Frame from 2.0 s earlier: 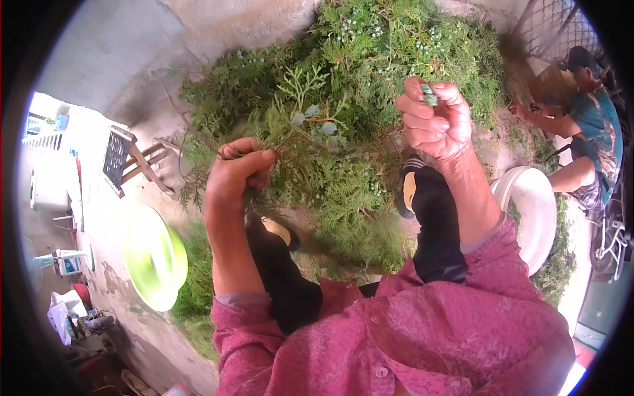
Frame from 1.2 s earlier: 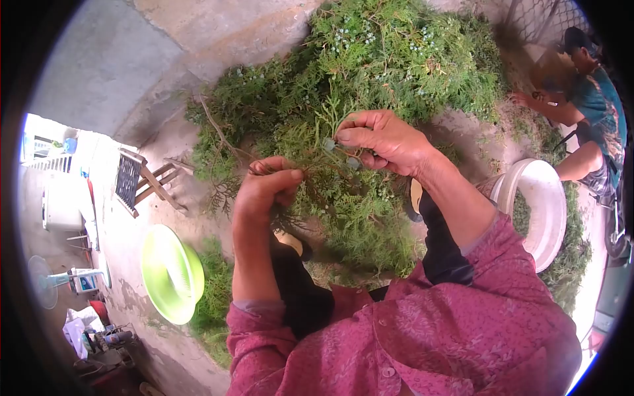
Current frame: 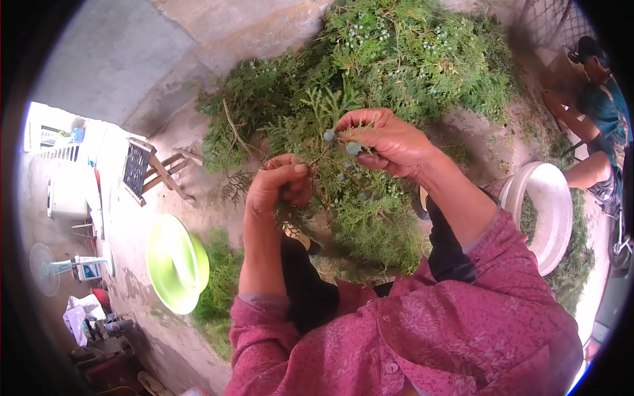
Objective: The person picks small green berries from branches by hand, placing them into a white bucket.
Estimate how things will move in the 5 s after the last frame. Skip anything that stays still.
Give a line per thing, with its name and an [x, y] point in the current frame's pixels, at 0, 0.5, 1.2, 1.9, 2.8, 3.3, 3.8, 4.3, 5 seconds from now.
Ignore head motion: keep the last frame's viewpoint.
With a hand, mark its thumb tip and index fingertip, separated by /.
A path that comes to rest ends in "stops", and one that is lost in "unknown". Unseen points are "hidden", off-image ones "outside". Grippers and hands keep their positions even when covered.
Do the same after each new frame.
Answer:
forked cypress branch with berries: [313, 161] [306, 160] [309, 164] [267, 142] [273, 189] [283, 190] [296, 196] [295, 206] [270, 198]
left hand: [301, 166]/[291, 176] [296, 165]/[280, 173] [305, 167]/[292, 179] [258, 147]/[258, 156] [267, 180]/[267, 185] [269, 185]/[268, 191] [277, 191]/[277, 194] [284, 194]/[280, 197] [263, 191]/[254, 198]
right hand: [345, 139]/[336, 134] [385, 91]/[378, 100] [337, 147]/[336, 135] [548, 204]/[559, 190] [336, 168]/[342, 150] [322, 164]/[324, 160] [338, 187]/[339, 168] [326, 201]/[338, 211] [374, 160]/[366, 156]

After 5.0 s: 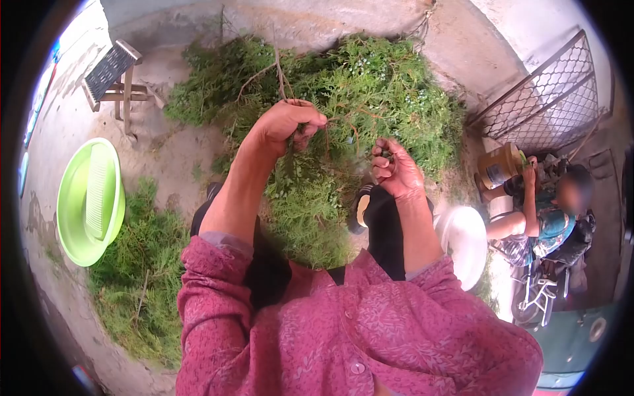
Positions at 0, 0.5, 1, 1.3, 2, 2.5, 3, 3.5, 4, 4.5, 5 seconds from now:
forked cypress branch with berries: [327, 127] [330, 120] [320, 111] [318, 106] [323, 108] [302, 91] [308, 96] [307, 94] [291, 88] [296, 90] [298, 90]
handful of green berries: [386, 156] [378, 170] [369, 187] [366, 169] [353, 178] [345, 185] hidden hidden hidden hidden hidden
left hand: [324, 119]/[309, 122] [322, 112]/[316, 119] [314, 106]/[309, 112] [308, 96]/[303, 105] [318, 99]/[314, 108] [294, 78]/[291, 85] [300, 84]/[298, 89] [298, 82]/[296, 88] [280, 76]/[278, 81] [284, 76]/[286, 81] [284, 77]/[286, 82]
right hand: [392, 141]/[381, 139] [360, 125]/[357, 119] [366, 177]/[357, 181] [365, 159]/[360, 155] [335, 143]/[324, 142] [345, 171]/[342, 168] [325, 150]/[323, 140] [319, 144]/[322, 140] [353, 158]/[352, 159] [328, 145]/[326, 138] [321, 142]/[321, 142]

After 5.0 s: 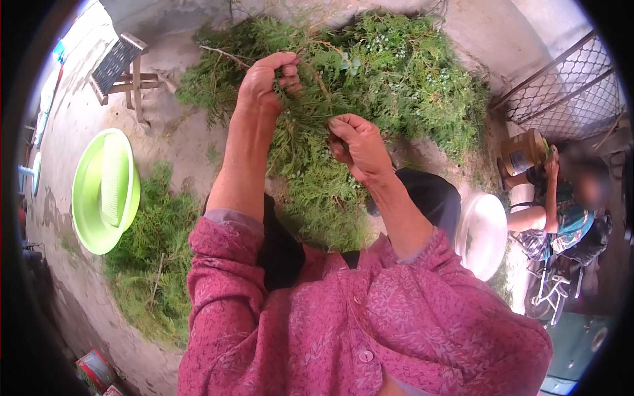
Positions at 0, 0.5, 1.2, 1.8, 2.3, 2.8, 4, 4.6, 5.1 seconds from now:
forked cypress branch with berries: [305, 67] [307, 65] [337, 77] [341, 70] [354, 75] [349, 77] [349, 62] [370, 92] [363, 90]
left hand: [289, 54]/[292, 60] [294, 55]/[295, 59] [324, 71]/[323, 77] [332, 68]/[326, 74] [340, 74]/[331, 82] [330, 75]/[316, 77] [341, 67]/[332, 55] [386, 114]/[381, 104] [381, 99]/[380, 102]
right hand: [332, 122]/[332, 123] [462, 165]/[457, 169] [424, 132]/[421, 115] [380, 89]/[374, 78] [389, 88]/[384, 86] [397, 101]/[395, 99] [420, 82]/[387, 89] [419, 84]/[389, 94] [400, 90]/[391, 93]

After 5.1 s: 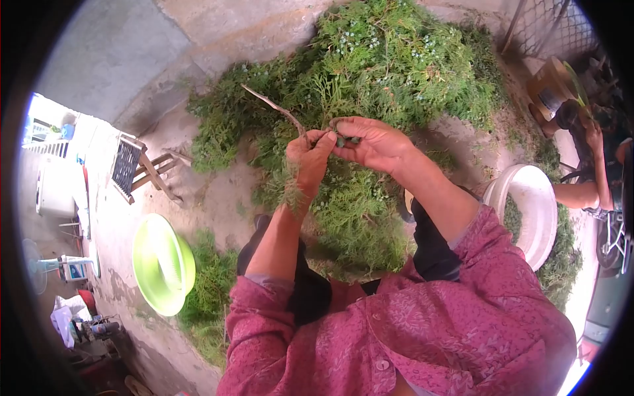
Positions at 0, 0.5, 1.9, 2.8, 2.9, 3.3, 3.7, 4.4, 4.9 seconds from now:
forked cypress branch with berries: [309, 134] [277, 126] [300, 123] [317, 153] [319, 152] [338, 142] [354, 141] [475, 195] [526, 220]
left hand: [332, 134]/[335, 136] [284, 127]/[289, 134] [302, 134]/[296, 120] [300, 134]/[301, 124] [304, 132]/[305, 122] [324, 124]/[321, 115] [345, 114]/[360, 112] [462, 184]/[458, 176] [518, 199]/[514, 191]
right hand: [345, 116]/[339, 122] [345, 128]/[336, 123] [314, 132]/[312, 138] [342, 138]/[343, 146] [346, 138]/[347, 148] [365, 128]/[361, 135] [371, 127]/[369, 135] [499, 201]/[491, 205] [538, 240]/[531, 243]

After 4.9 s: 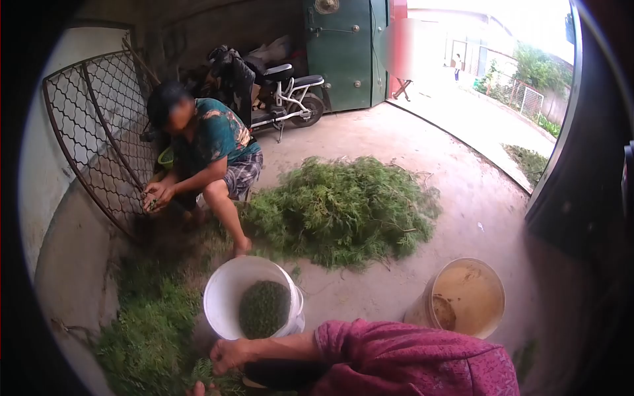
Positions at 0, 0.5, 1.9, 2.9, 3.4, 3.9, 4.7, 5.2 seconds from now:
forked cypress branch with berries: [210, 376] [211, 370] [229, 395] outside outside hidden hidden hidden
left hand: [198, 385]/[197, 379] [194, 380]/[197, 373] [210, 390]/[201, 386] outside outside unknown
right hand: [218, 372]/[224, 370] [220, 372]/[233, 369] [231, 389]/[245, 389] outside [248, 387]/[244, 391] [245, 321]/[241, 309] outside outside/[301, 395]

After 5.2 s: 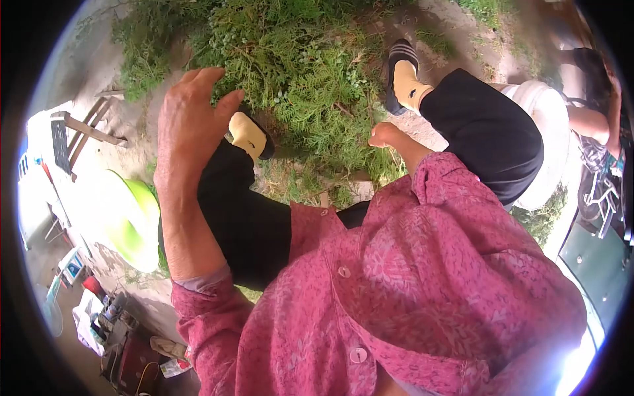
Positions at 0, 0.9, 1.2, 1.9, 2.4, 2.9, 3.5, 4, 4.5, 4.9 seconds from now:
leafy cypress sprig: [378, 161] outside [81, 319] hidden hidden hidden hidden hidden hidden hidden
short cypress branch with berries: [327, 109] [327, 109] hidden hidden hidden [328, 106] [323, 90] [323, 15] outside outside
left hand: [230, 90]/[215, 69] [237, 101]/[223, 82] [263, 127]/[254, 117] [239, 113]/[230, 103] [246, 108]/[236, 91] [243, 106]/[235, 83] [255, 104]/[242, 87] [331, 63]/[328, 13] outside outside
right hand: [370, 142]/[375, 138] outside unknown

